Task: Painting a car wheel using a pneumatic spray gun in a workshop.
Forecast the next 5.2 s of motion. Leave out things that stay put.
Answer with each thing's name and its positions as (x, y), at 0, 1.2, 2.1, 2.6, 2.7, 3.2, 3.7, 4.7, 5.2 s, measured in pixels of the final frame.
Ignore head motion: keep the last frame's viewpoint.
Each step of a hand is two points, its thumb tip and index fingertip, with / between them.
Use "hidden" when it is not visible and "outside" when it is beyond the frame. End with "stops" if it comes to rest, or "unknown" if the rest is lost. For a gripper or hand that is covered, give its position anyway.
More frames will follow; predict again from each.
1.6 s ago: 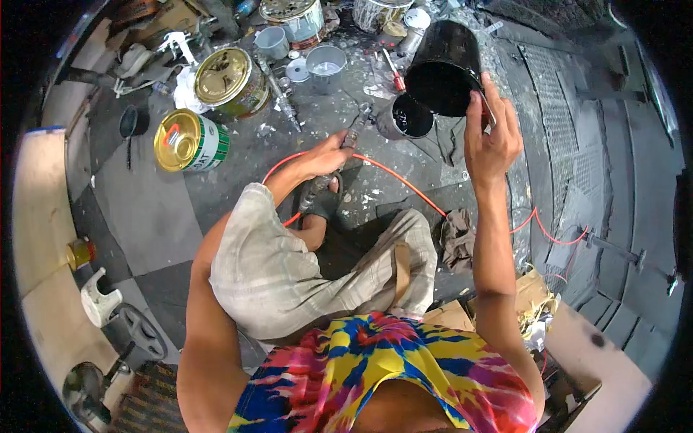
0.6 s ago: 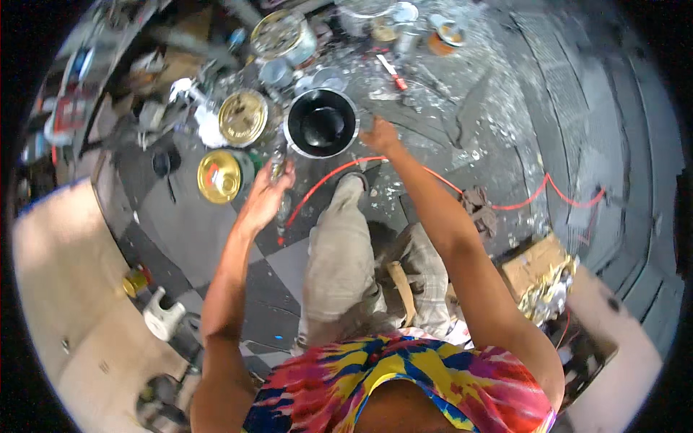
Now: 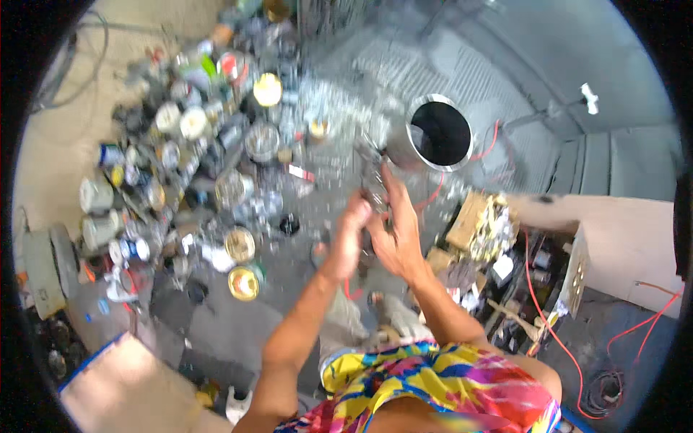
metal spray gun with paint cup: (388, 157) (567, 77) outside outside outside outside outside stops
red air hose: (431, 197) (528, 140) (477, 13) (422, 6) (421, 33) (384, 49) (337, 151) stops
left hand: (360, 204)/(377, 184) (547, 130)/(546, 130) outside outside outside outside outside outside outside
right hand: (366, 211)/(387, 166) (564, 81)/(562, 79) outside (433, 21)/(434, 23) (446, 47)/(447, 50) (478, 86)/(476, 89) (508, 144)/(506, 148) outside/(513, 3) outside

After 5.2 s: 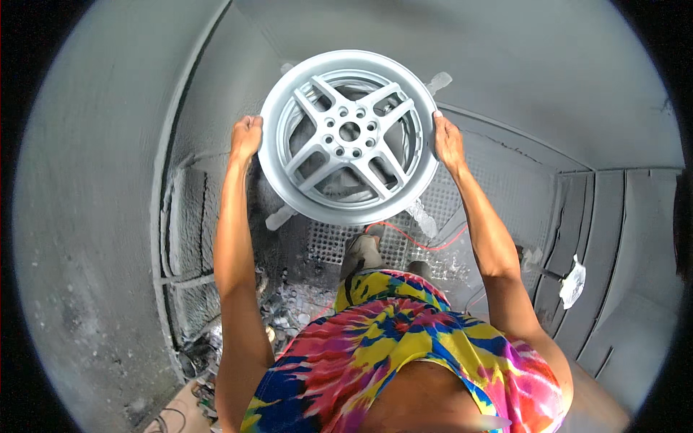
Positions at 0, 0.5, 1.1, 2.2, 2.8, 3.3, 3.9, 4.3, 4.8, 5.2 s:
metal spray gun with paint cup: (195, 357) (195, 357) (195, 357) (195, 357) (195, 357) (118, 308) (87, 269) (221, 168) (562, 355) (545, 369)
silver alloy car wheel: (349, 134) (355, 142) (299, 168) (418, 191) (415, 271) (415, 271) (415, 271) (415, 271) (415, 271) (446, 283)
red air hose: (403, 233) (403, 233) (403, 233) (403, 233) (403, 233) (176, 325) (146, 331) (190, 414) outside outside
left hand: (258, 115)/(260, 122) (221, 103)/(228, 105) (234, 74)/(249, 75) (227, 16)/(261, 4) (125, 261)/(122, 256) (126, 315)/(124, 318) (106, 296)/(105, 290) (178, 391)/(153, 360) outside (392, 383)/(413, 372)
right hand: (437, 114)/(430, 125) (506, 143)/(476, 160) (533, 297)/(520, 271) (594, 360)/(577, 325) (59, 232)/(59, 221) (100, 235)/(100, 231) (102, 309)/(98, 282) (123, 363)/(108, 376) outside outside

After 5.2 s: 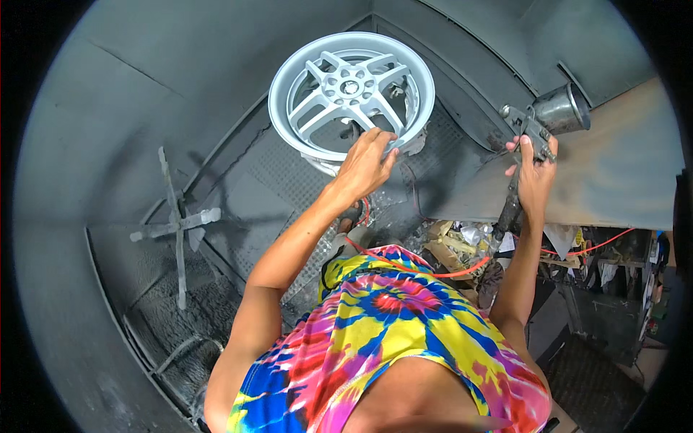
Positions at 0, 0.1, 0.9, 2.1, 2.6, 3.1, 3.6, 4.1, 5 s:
metal spray gun with paint cup: (533, 130) (514, 129) (393, 117) (431, 59) (370, 31) (311, 71) (403, 124) (395, 151) (258, 54)
silver alloy car wheel: (351, 93) (347, 94) (351, 98) (350, 106) (337, 92) (337, 99) (334, 88) (336, 92) (328, 92)
red air hose: (428, 274) (440, 276) (353, 193) (400, 229) (386, 209) (368, 206) (390, 251) (375, 253) (345, 232)
left hand: (394, 151)/(393, 136) (392, 150)/(392, 138) (310, 109)/(310, 104) (317, 91)/(312, 113) (307, 132)/(296, 134) (318, 163)/(310, 156) (357, 160)/(369, 139) (342, 154)/(342, 143) (327, 142)/(333, 136)
right hand: (525, 136)/(528, 131) (509, 140)/(511, 135) (390, 146)/(398, 126) (429, 71)/(439, 69) (366, 40)/(376, 34) (312, 86)/(317, 77) (403, 141)/(410, 127) (401, 168)/(404, 145) (262, 67)/(271, 44)

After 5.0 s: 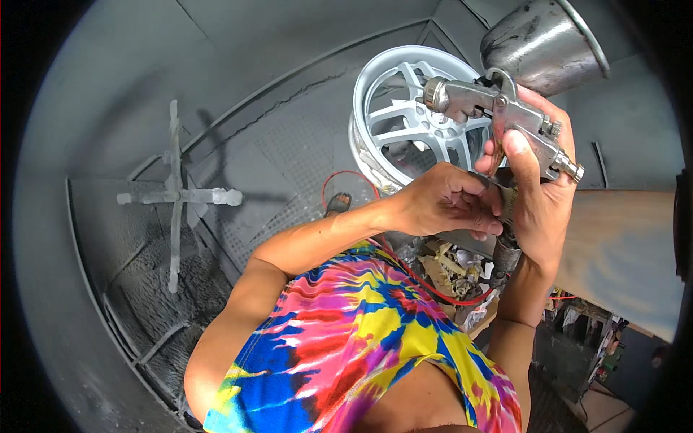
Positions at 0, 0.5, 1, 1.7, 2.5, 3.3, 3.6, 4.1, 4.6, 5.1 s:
metal spray gun with paint cup: (509, 106) (494, 91) (472, 74) (434, 96) (452, 62) (436, 87) (437, 87) (434, 87) (432, 83) (457, 92)
silver alloy car wheel: (431, 119) (431, 119) (431, 119) (431, 119) (438, 136) (440, 146) (439, 145) (437, 147) stops
red air hose: (428, 288) (428, 246) (421, 218) (411, 224) (447, 234) (414, 222) (409, 211) (411, 216) (415, 215) (469, 250)
left hand: (490, 231)/(490, 221) (487, 211)/(483, 200) (472, 194)/(461, 184) (438, 174)/(442, 174) (351, 125)/(350, 132) (356, 137)/(357, 141) (360, 171)/(363, 173) (351, 142)/(353, 140) (355, 188)/(363, 185) (353, 146)/(355, 151)
right hand: (506, 130)/(513, 95) (496, 98)/(497, 73) (473, 76)/(476, 55) (420, 97)/(428, 86) (433, 62)/(442, 60) (425, 91)/(434, 83) (425, 91)/(434, 82) (421, 93)/(431, 83) (421, 91)/(431, 81) (447, 97)/(455, 87)

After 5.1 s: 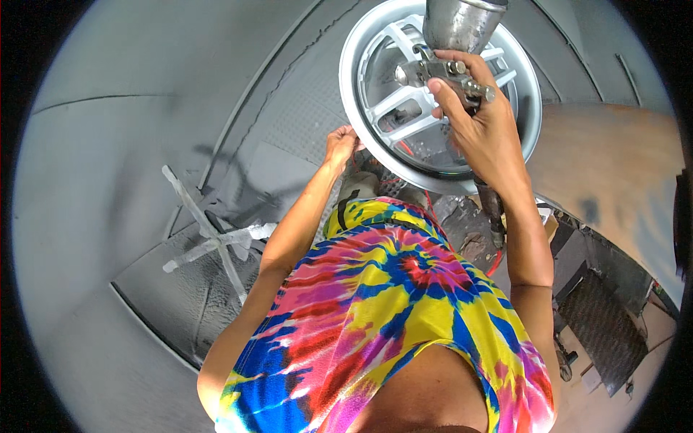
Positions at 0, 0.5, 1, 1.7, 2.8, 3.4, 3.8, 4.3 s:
metal spray gun with paint cup: (446, 71) (464, 71) (452, 83) (450, 81) (444, 95) (462, 49) (438, 81) (444, 69)
red air hose: (494, 266) (458, 235) (458, 235) (456, 236) (436, 220) (481, 251) (444, 217) (492, 255)
left hand: (357, 128)/(362, 132) (346, 141)/(357, 143) (340, 111)/(344, 111) (343, 115)/(347, 114) (347, 141)/(352, 140) (349, 109)/(352, 108) (360, 134)/(362, 135) (359, 142)/(361, 141)
right hand: (436, 85)/(442, 63) (454, 83)/(457, 63) (444, 95)/(445, 74) (443, 94)/(445, 74) (436, 108)/(440, 86) (449, 64)/(459, 42) (430, 93)/(434, 72) (434, 78)/(442, 57)

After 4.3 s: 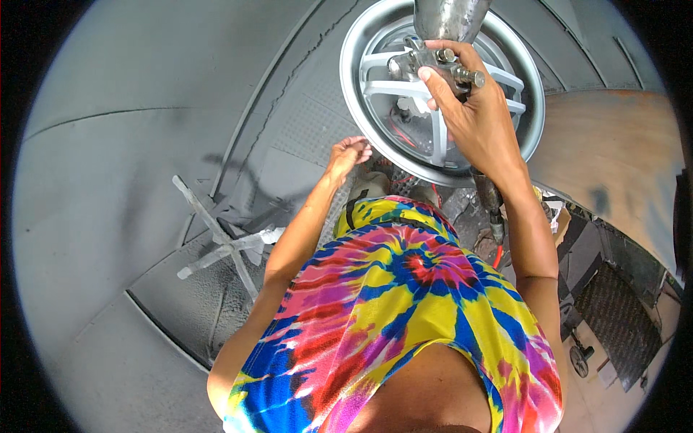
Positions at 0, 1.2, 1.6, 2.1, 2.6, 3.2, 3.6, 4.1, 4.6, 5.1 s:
metal spray gun with paint cup: (437, 65) (500, 63) (565, 116) (561, 114) (563, 114) (583, 108) (530, 145) (456, 165) (373, 88) (343, 69)
silver alloy car wheel: (442, 87) (441, 79) (438, 82) (433, 85) (433, 87) (344, 87) stops
red air hose: (497, 258) (495, 266) (501, 289) (496, 280) (494, 277) (497, 267) (500, 263) (416, 238) (315, 210) (421, 247)
left hand: (364, 143)/(366, 141) (381, 149)/(388, 151) (380, 151)/(388, 151) (328, 110)/(337, 111) (350, 143)/(365, 147) (291, 96)/(306, 97) (462, 167)/(484, 149) (433, 203)/(457, 184) (441, 180)/(425, 170) (437, 165)/(427, 155)
right hand: (427, 75)/(434, 52) (486, 71)/(498, 52) (553, 119)/(564, 112) (550, 116)/(562, 110) (551, 116)/(564, 109) (570, 110)/(582, 99) (510, 159)/(536, 137) (440, 186)/(452, 155) (385, 103)/(378, 71) (338, 83)/(331, 55)

